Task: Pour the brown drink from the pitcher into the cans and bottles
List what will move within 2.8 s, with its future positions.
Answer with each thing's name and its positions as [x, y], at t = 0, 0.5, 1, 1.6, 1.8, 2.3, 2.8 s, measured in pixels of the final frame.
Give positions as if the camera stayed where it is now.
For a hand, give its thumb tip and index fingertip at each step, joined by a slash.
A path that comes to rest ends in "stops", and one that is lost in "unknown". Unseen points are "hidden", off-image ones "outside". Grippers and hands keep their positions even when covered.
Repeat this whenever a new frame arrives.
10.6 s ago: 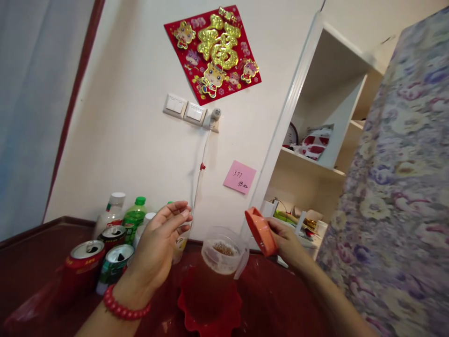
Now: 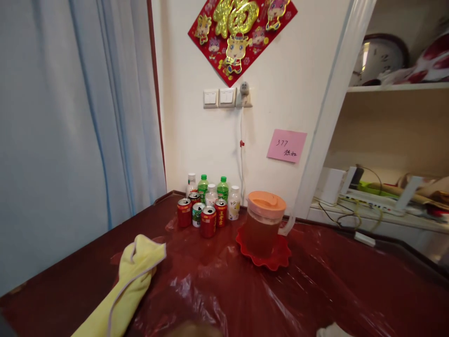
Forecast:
orange pitcher lid: [267, 202] [267, 202] [267, 202] [267, 203] [268, 202] [274, 198] [332, 196]
clear plastic pitcher: [262, 229] [262, 229] [262, 229] [263, 228] [265, 227] [271, 227] [318, 227]

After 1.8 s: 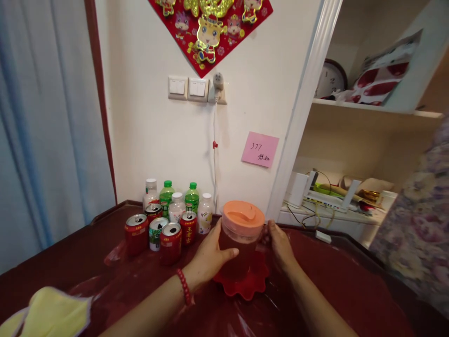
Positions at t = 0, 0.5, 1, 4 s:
orange pitcher lid: [243, 214] [250, 210] [306, 206] [328, 235]
clear plastic pitcher: [240, 244] [247, 244] [294, 240] [319, 270]
red scalloped plate: [242, 277] [242, 277] [242, 277] [242, 263]
left hand: [238, 251]/[228, 214] [244, 248]/[236, 212] [258, 241]/[246, 210] unknown
right hand: [270, 219]/[265, 234] [282, 218]/[277, 235] [357, 217]/[342, 235] [261, 279]/[253, 285]

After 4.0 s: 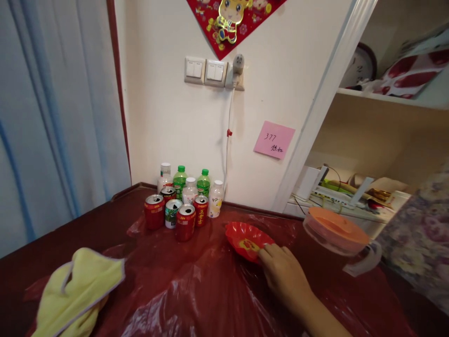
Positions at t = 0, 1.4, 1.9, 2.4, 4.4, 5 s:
red drink can: [185, 223] [185, 223] [185, 223] [185, 223] [186, 223] [248, 232]

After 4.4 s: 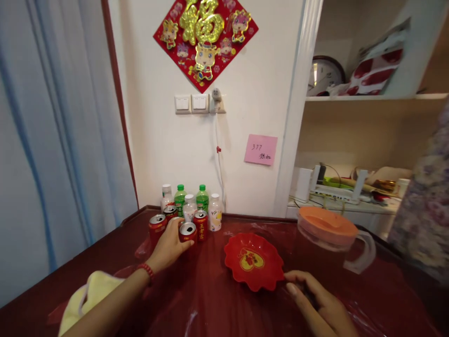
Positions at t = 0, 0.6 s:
red drink can: [187, 238] [245, 241]
left hand: [191, 239]/[186, 220] [249, 242]/[240, 218]
right hand: [291, 284]/[282, 282] [281, 289]/[279, 299]

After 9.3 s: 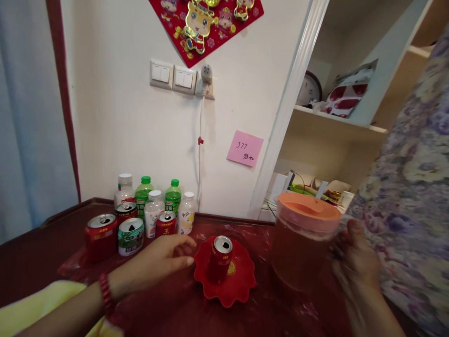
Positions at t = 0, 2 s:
red drink can: [220, 258] [224, 248]
left hand: [196, 259]/[199, 252] [230, 261]/[224, 230]

